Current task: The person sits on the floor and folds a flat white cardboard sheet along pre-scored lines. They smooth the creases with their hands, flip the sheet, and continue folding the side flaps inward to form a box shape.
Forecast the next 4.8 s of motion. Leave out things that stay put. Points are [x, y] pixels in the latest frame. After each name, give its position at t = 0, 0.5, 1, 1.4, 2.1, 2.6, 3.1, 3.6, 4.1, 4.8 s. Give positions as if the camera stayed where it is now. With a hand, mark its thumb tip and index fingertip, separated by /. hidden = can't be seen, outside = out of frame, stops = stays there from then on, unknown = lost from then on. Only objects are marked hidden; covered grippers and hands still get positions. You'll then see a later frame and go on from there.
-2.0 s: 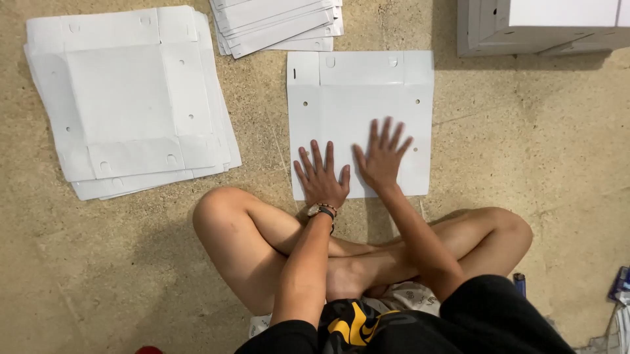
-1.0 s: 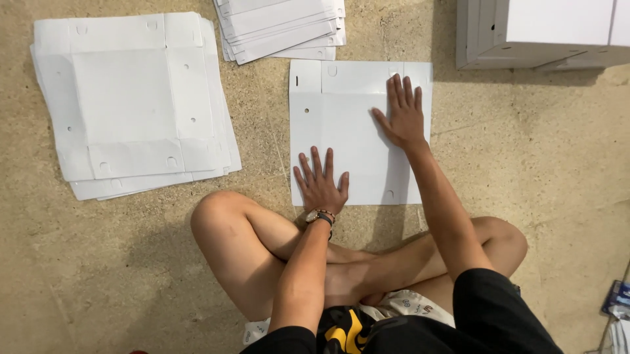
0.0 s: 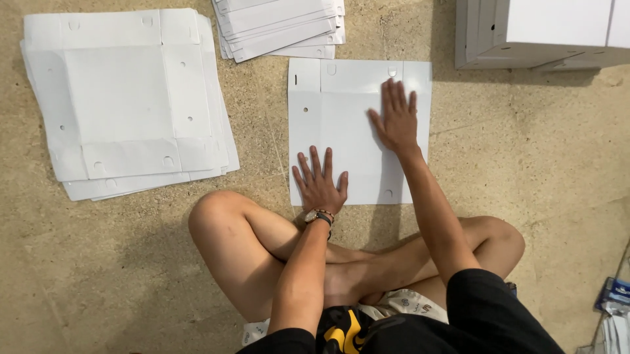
left hand: [346, 172]/[329, 148] [347, 172]/[330, 148] [346, 172]/[329, 147] [347, 172]/[329, 148] [347, 173]/[329, 149] [345, 171]/[328, 148] [324, 165]/[295, 152] [316, 96]/[282, 86] [343, 100]/[305, 78] [330, 166]/[308, 143]
right hand: [367, 108]/[383, 83] [350, 160]/[371, 134] [358, 140]/[377, 114] [387, 88]/[407, 69] [378, 103]/[395, 78] [355, 171]/[366, 141] [371, 177]/[393, 154] stops

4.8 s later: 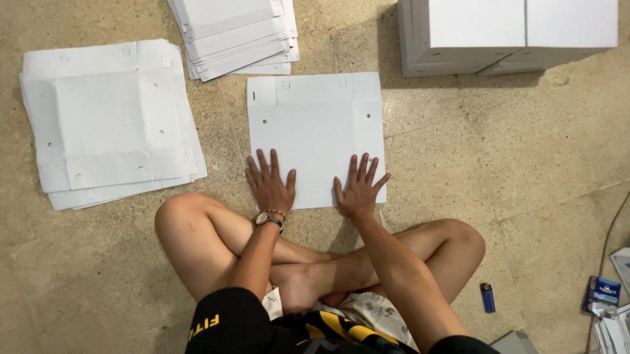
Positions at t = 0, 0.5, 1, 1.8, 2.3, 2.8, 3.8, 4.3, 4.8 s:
left hand: [294, 170]/[273, 150] [296, 169]/[275, 148] [298, 169]/[276, 147] [299, 169]/[276, 148] [297, 170]/[275, 150] [299, 128]/[266, 126] [324, 157]/[309, 134] [292, 168]/[268, 148] [290, 165]/[267, 145]
right hand: [336, 179]/[354, 155] [333, 176]/[356, 156] [294, 148]/[303, 119] [348, 104]/[368, 85] [336, 175]/[354, 152] [334, 175]/[351, 152] [335, 173]/[352, 151] [339, 170]/[365, 151] [320, 146]/[341, 123]

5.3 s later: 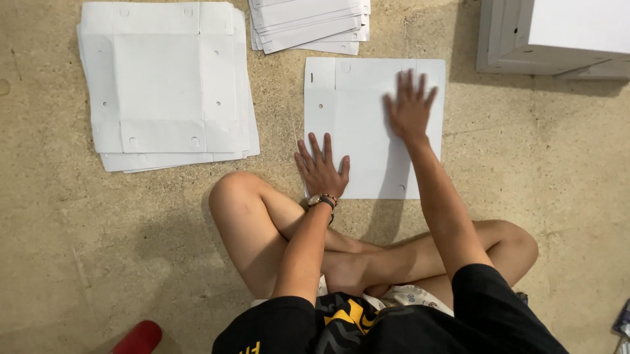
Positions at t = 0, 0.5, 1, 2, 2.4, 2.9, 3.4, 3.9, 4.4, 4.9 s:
right hand: [386, 96]/[399, 73] [374, 113]/[389, 86] [372, 109]/[390, 86] [373, 173]/[378, 149] [403, 156]/[414, 136] [368, 137]/[371, 107] [378, 101]/[401, 78] [390, 102]/[410, 80] [382, 149]/[411, 129] [400, 100]/[428, 79]

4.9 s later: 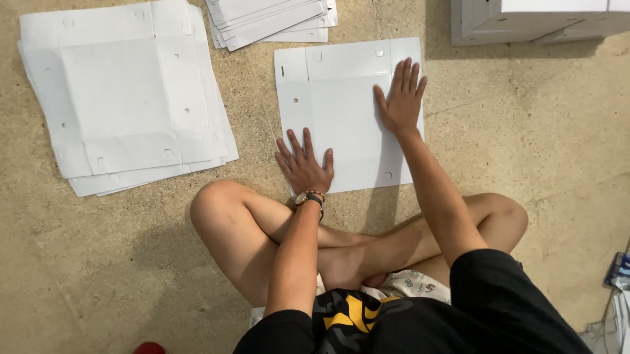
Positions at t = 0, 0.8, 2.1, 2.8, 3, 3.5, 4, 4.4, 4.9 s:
left hand: [329, 149]/[305, 129] [323, 150]/[299, 133] [341, 83]/[308, 65] [355, 169]/[331, 147] [353, 167]/[332, 145] [340, 161]/[329, 139] stops
right hand: [376, 86]/[403, 61] [377, 160]/[401, 140] [381, 160]/[404, 139] [381, 161]/[404, 140] [380, 160]/[405, 139] [399, 149]/[425, 140] [404, 88]/[435, 79] [371, 65]/[384, 40] [387, 144]/[407, 124]

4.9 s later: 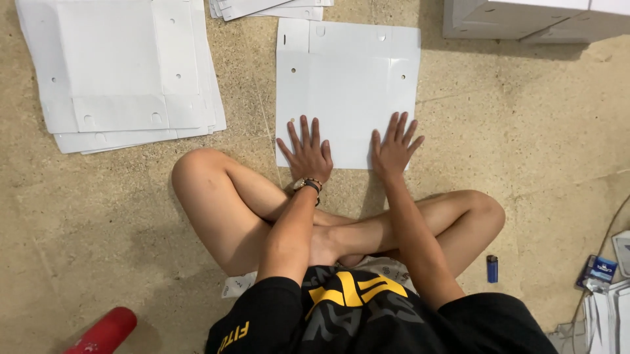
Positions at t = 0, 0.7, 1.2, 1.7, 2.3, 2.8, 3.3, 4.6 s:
left hand: [326, 141]/[316, 119] [327, 143]/[315, 120] [373, 83]/[356, 50] [350, 165]/[335, 140] [326, 163]/[307, 142] [328, 160]/[306, 116] [328, 160]/[306, 115] [330, 161]/[306, 124]
right hand: [375, 132]/[396, 114] [377, 132]/[400, 115] [377, 135]/[401, 118] [378, 136]/[401, 118] [377, 137]/[400, 120] [376, 140]/[399, 127] [386, 86]/[410, 73] [372, 160]/[396, 152]

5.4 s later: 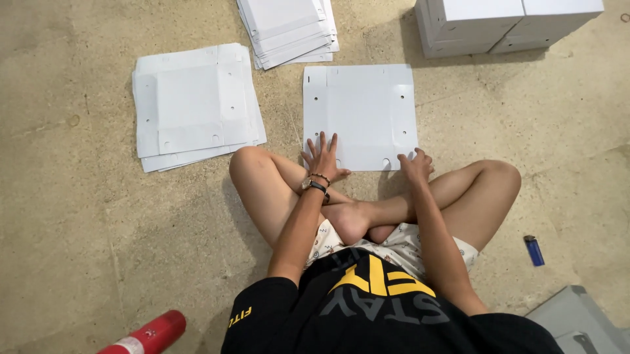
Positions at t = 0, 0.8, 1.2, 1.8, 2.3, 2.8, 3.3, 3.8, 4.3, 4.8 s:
white cardboard box sheet with grey underside: [359, 118] [359, 110] [361, 107] [356, 105] [366, 64] [334, 105] [335, 106] [344, 105] stops
left hand: [350, 173]/[334, 134] [354, 171]/[344, 131] [342, 160]/[349, 134] [343, 155]/[352, 130] [318, 129]/[335, 127] [339, 144]/[343, 159] [349, 157]/[331, 138] [357, 143]/[342, 124] stops
right hand: [399, 157]/[417, 151] [402, 146]/[397, 147] [405, 146]/[398, 147] [408, 142]/[398, 140] [420, 141]/[408, 129] [405, 144]/[406, 142] [382, 153]/[397, 139] [378, 135]/[394, 121] [369, 80]/[379, 64] [378, 79]/[390, 65]

